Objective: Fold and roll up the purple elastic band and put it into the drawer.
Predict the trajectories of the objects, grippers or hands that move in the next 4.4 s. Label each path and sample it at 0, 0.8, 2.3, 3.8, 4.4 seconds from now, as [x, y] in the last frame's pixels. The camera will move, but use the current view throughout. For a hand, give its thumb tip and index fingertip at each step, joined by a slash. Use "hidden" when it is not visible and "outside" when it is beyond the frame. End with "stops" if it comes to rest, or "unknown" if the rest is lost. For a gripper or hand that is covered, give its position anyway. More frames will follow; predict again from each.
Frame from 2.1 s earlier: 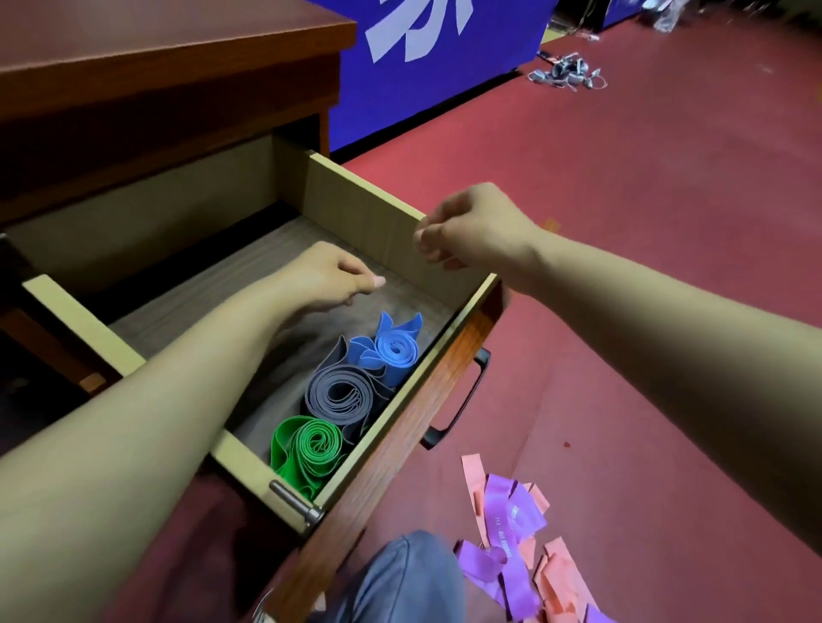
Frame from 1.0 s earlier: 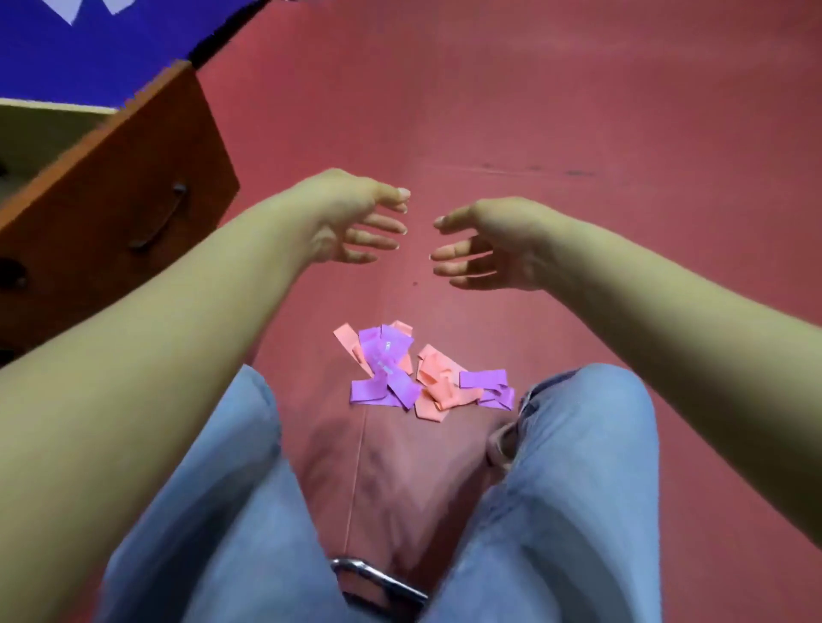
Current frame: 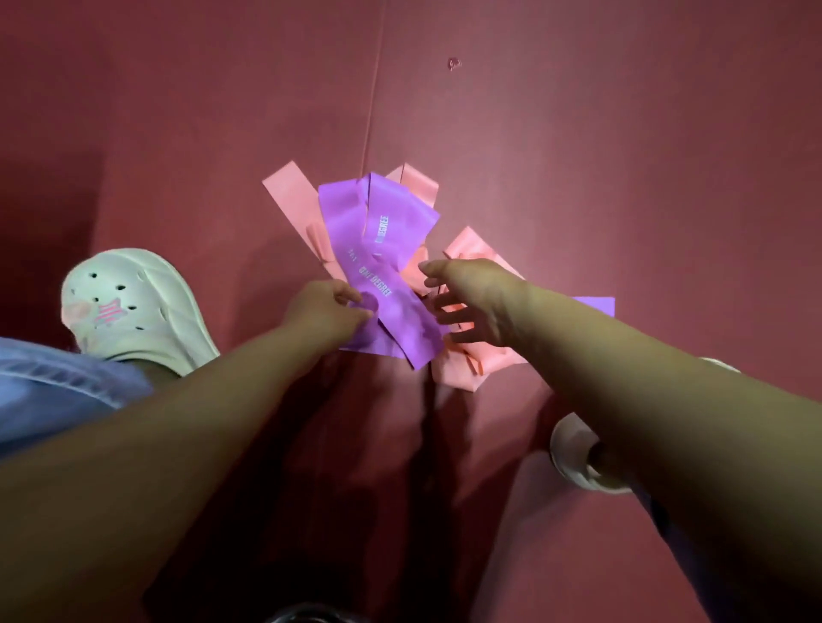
purple elastic band: [366, 338] [375, 336] [468, 276] [566, 183] [562, 90]
purple elastic band: [383, 285] [389, 296] [514, 184] [547, 182] [557, 93]
left hand: [370, 319]/[366, 308] [380, 336]/[367, 310] outside [586, 45]/outside [565, 17]/[550, 5]
right hand: [417, 270]/[422, 287] [428, 334]/[430, 337] [556, 107]/[539, 152] [638, 61]/[692, 52] outside

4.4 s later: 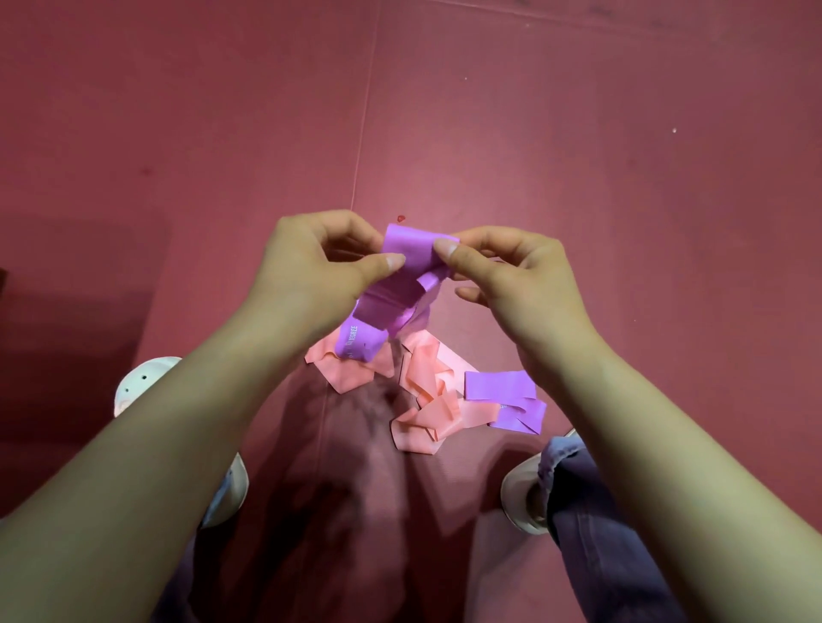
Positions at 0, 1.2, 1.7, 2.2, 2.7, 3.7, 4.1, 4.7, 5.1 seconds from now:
purple elastic band: [392, 289] [414, 272] [391, 271] [376, 311] [383, 280] [412, 285] [414, 305] [381, 288] [374, 291]
purple elastic band: [411, 276] [417, 304] [408, 278] [417, 295] [422, 278] [426, 279] [424, 299] [417, 276] [422, 299]
left hand: [397, 261]/[390, 260] [418, 244]/[421, 240] [388, 232]/[395, 218] [393, 230]/[400, 222] [385, 233]/[396, 228] [401, 251]/[415, 238] [413, 248]/[416, 240] [376, 241]/[395, 236] [376, 239]/[392, 234]
right hand: [434, 245]/[438, 254] [426, 269]/[406, 252] [434, 264]/[427, 225] [430, 267]/[432, 223] [429, 245]/[442, 241] [427, 246]/[459, 262] [434, 251]/[433, 235] [444, 250]/[448, 255] [440, 244]/[449, 249]

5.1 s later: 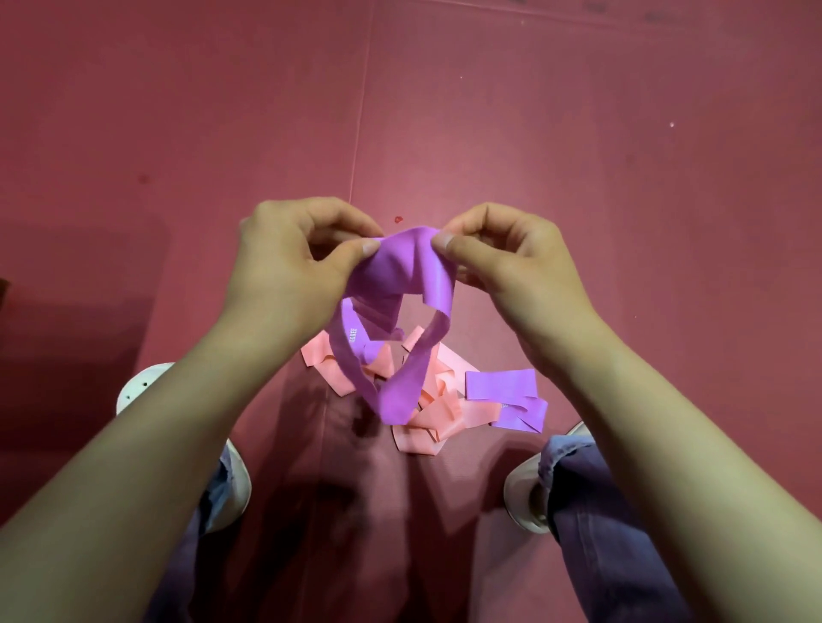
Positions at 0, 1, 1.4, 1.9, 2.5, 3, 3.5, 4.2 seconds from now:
purple elastic band: [370, 295] [362, 310] [372, 296] [373, 299] [374, 280] [392, 228] [385, 309] [389, 299]
purple elastic band: [417, 302] [428, 269] [438, 293] [420, 313] [435, 275] [392, 292] [424, 288] [407, 312]
left hand: [371, 243]/[386, 238] [379, 258]/[396, 246] [378, 251]/[395, 241] [374, 244]/[389, 231] [351, 227]/[361, 216] [369, 236]/[375, 220] [386, 246]/[395, 237] [382, 239]/[388, 231]
right hand: [435, 246]/[443, 252] [446, 223]/[454, 231] [427, 229]/[434, 237] [416, 282]/[416, 259] [464, 245]/[437, 222] [426, 266]/[420, 247] [437, 259]/[437, 249] [370, 278]/[403, 266]

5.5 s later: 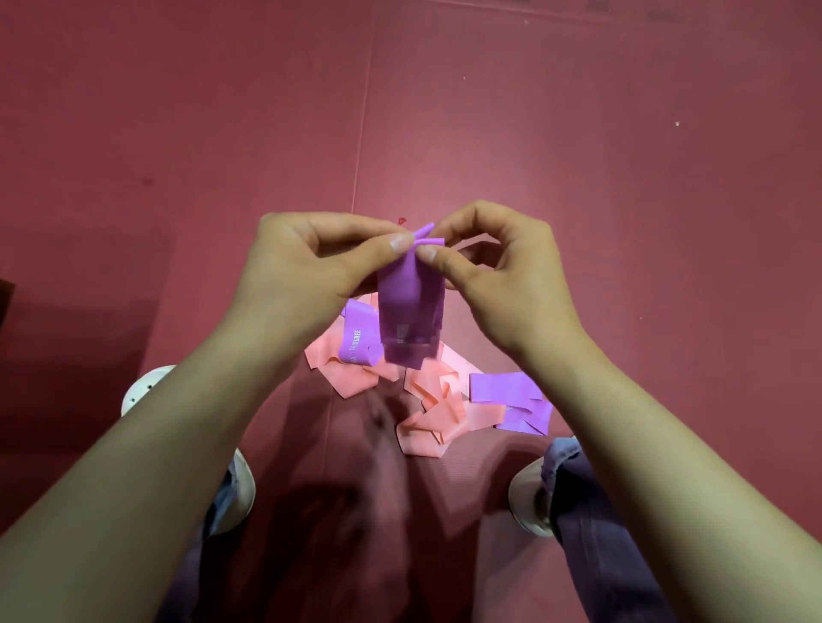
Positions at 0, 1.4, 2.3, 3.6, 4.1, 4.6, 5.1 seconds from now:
purple elastic band: [401, 302] [283, 323] [326, 307] [415, 286] [398, 339] [445, 326] [415, 378]
purple elastic band: [414, 302] [287, 325] [329, 307] [418, 289] [398, 342] [448, 328] [420, 378]
purple elastic band: [361, 333] [364, 327] [398, 253] [457, 292] [444, 281] [468, 333] [504, 296]
left hand: [404, 246]/[411, 235] [274, 303]/[270, 282] [315, 261]/[314, 238] [429, 253]/[426, 243] [417, 247]/[413, 227] [459, 314]/[478, 296] [446, 343]/[472, 321]
right hand: [417, 252]/[428, 250] [356, 365]/[354, 352] [432, 241]/[421, 223] [458, 270]/[472, 254] [491, 216]/[481, 248] [481, 275]/[476, 271] [539, 223]/[565, 211]

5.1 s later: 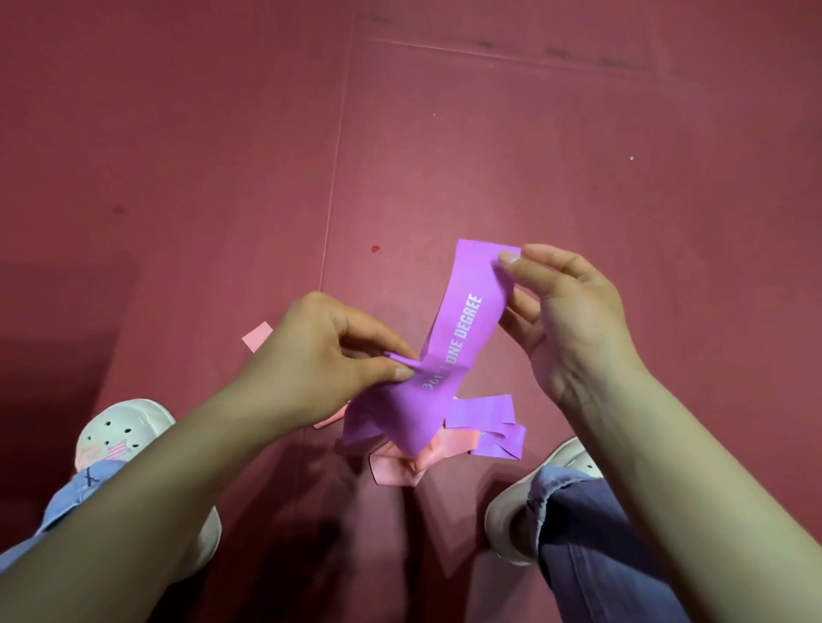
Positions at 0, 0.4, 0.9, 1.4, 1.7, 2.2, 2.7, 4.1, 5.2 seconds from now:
purple elastic band: [372, 411] [344, 348] [386, 362] [351, 343] [368, 350] [359, 335] [353, 294] [392, 328] [428, 356]
purple elastic band: [378, 411] [347, 348] [390, 362] [355, 343] [371, 350] [363, 335] [357, 294] [396, 328] [428, 356]
purple elastic band: [460, 328] [420, 313] [412, 290] [401, 307] [404, 330] [426, 295] [394, 337] [405, 325] [431, 356]
left hand: [405, 374]/[426, 354] [345, 332]/[347, 313] [381, 331]/[385, 237] [356, 301]/[370, 279] [369, 315]/[395, 294] [358, 301]/[360, 268] [353, 280]/[356, 261] [378, 293]/[388, 277] [417, 341]/[422, 322]
right hand: [491, 257]/[515, 246] [461, 267]/[470, 219] [416, 289]/[417, 275] [438, 293]/[425, 279] [415, 285]/[410, 273] [444, 268]/[448, 266] [394, 318]/[395, 315] [406, 291]/[426, 271] [448, 356]/[457, 336]

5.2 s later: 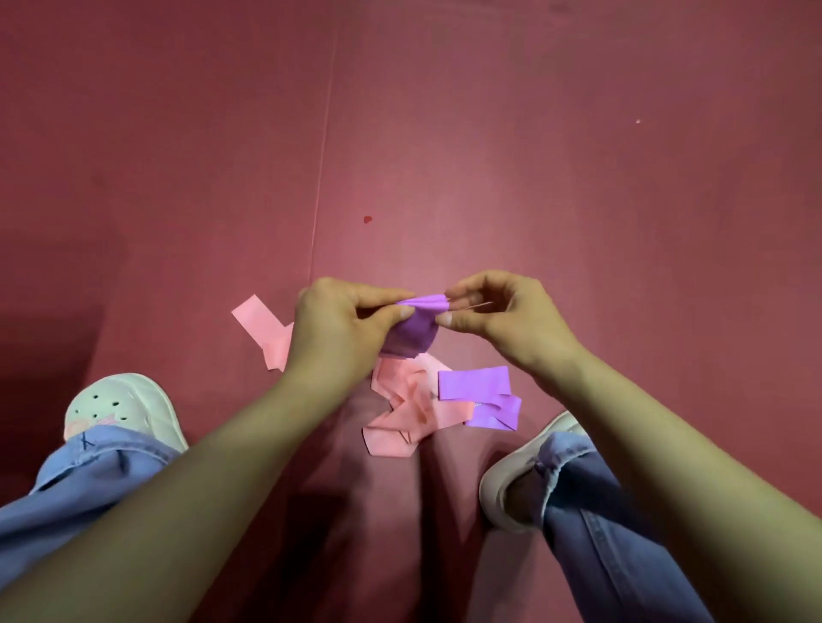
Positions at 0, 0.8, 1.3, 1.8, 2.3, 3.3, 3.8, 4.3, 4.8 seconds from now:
purple elastic band: [414, 324] [412, 388] [395, 343] [302, 326] [384, 337] [377, 351] [323, 316] [309, 278] [309, 229]
purple elastic band: [414, 324] [412, 388] [395, 343] [305, 325] [384, 337] [377, 351] [326, 316] [312, 278] [309, 229]
purple elastic band: [417, 324] [413, 388] [397, 343] [308, 325] [386, 337] [379, 351] [330, 316] [315, 278] [312, 229]
purple elastic band: [480, 393] [480, 393] [480, 393] [480, 393] [477, 405] [421, 420] [383, 327] [334, 284] [299, 219]
bunch of pink elastic bands: [408, 405] [408, 405] [408, 397] [396, 328] [390, 363] stops
left hand: [402, 308]/[408, 288] [410, 364]/[411, 350] [385, 322]/[385, 306] [299, 285]/[301, 260] [372, 327]/[374, 307] [366, 336]/[366, 320] [310, 274]/[312, 249] [298, 210]/[297, 183] [317, 191]/[316, 168]
right hand: [435, 324]/[445, 303] [451, 401]/[453, 369] [435, 345]/[439, 353] [399, 305]/[382, 305] [437, 425]/[434, 421] [419, 405]/[423, 403] [395, 303]/[405, 308] [368, 214]/[379, 222] [323, 201]/[319, 197]

